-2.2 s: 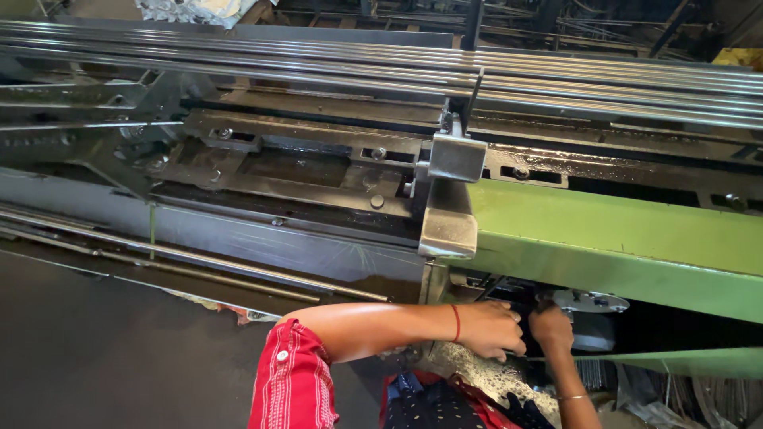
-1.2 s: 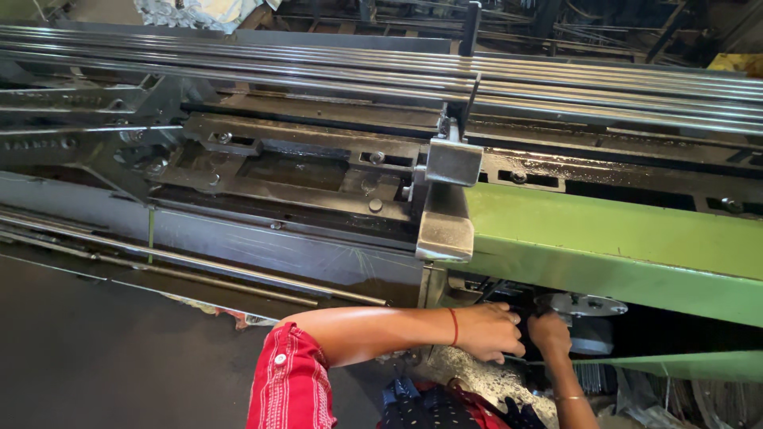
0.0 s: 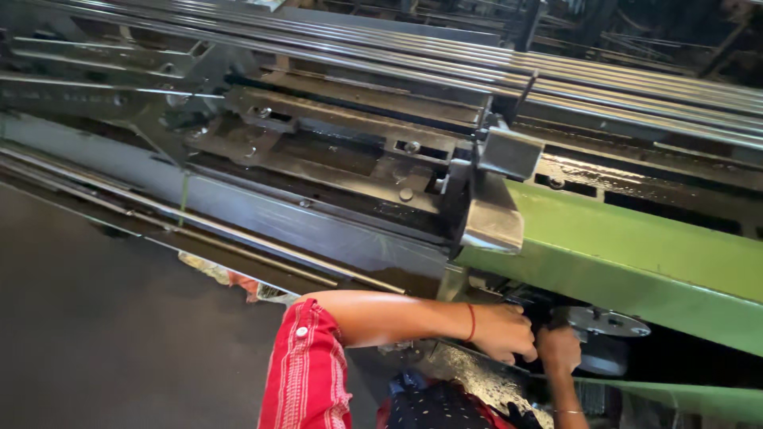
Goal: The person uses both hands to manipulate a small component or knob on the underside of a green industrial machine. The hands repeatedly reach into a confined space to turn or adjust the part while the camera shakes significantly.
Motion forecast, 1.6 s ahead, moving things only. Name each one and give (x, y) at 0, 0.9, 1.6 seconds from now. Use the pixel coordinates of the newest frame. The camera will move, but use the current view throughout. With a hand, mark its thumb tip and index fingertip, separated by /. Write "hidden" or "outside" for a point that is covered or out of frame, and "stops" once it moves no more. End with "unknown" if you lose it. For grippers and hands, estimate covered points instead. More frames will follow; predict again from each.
small dark machine control lever: (557, 319) (556, 323) (600, 349)
left hand: (507, 367)/(523, 363) (512, 370)/(564, 338) (519, 365)/(570, 348)
right hand: (543, 322)/(557, 331) (542, 328)/(554, 337) (590, 345)/(596, 343)

